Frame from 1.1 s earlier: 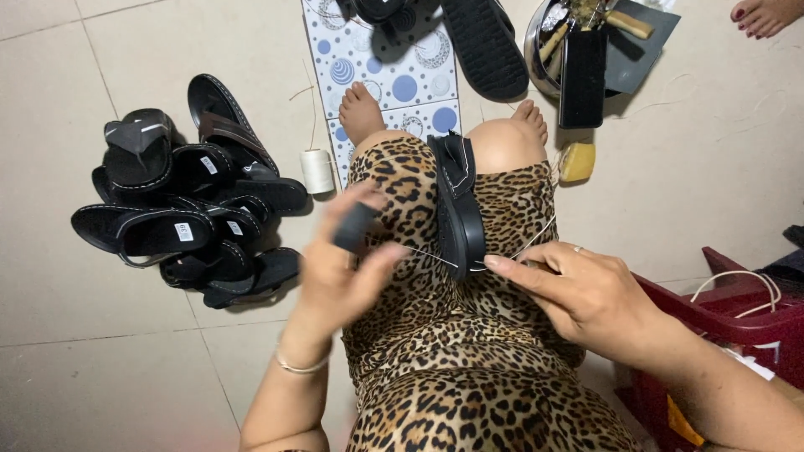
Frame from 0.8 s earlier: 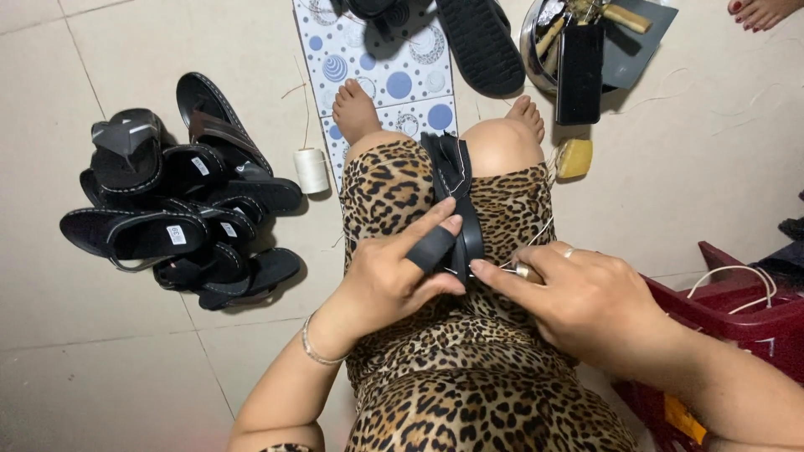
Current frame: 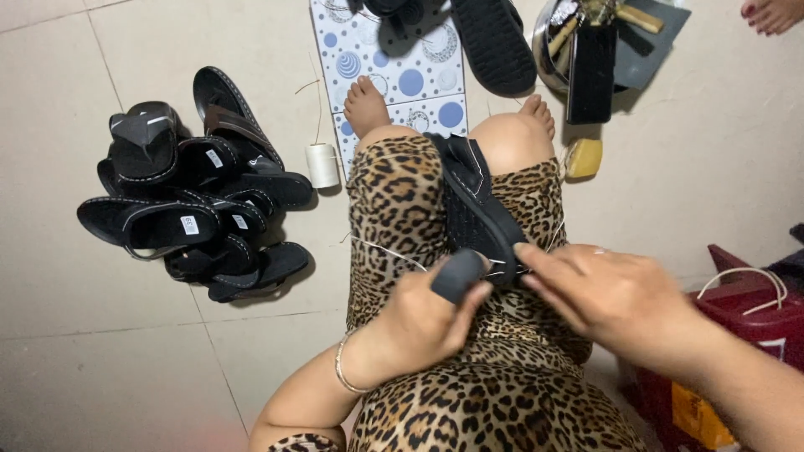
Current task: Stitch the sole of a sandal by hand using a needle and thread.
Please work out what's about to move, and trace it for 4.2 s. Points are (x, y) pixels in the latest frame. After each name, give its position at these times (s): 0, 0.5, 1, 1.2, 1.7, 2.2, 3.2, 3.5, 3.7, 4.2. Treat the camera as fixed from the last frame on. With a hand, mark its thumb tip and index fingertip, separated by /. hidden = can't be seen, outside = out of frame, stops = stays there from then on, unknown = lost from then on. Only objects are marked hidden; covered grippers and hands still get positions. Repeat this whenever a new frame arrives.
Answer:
black sandal with white stitching: (479, 208) (463, 208) (463, 208) (463, 208) (463, 208) (463, 208) (455, 213) (466, 225) (462, 219) (462, 216)
stitching awl needle: (515, 271) (534, 272) (495, 273) hidden hidden hidden hidden (581, 225) (524, 284) (510, 283)
white sewing thread: (415, 262) (420, 285) (425, 259) (445, 309) (507, 267) (426, 245) (509, 229) stops
left hand: (484, 292)/(480, 270) (376, 322)/(380, 312) (462, 290)/(453, 320) (436, 366)/(430, 360) (452, 302)/(476, 294) (299, 147)/(332, 147) (452, 304)/(436, 220) (458, 309)/(442, 231) (464, 304)/(448, 230) (478, 302)/(456, 236)
right hand: (532, 289)/(519, 251) (510, 281)/(503, 279) (514, 280)/(496, 286) (469, 295)/(448, 283) (639, 201)/(636, 185) (531, 304)/(497, 319) (457, 275)/(454, 241) (559, 251)/(571, 187) (527, 299)/(498, 274) (519, 297)/(493, 284)

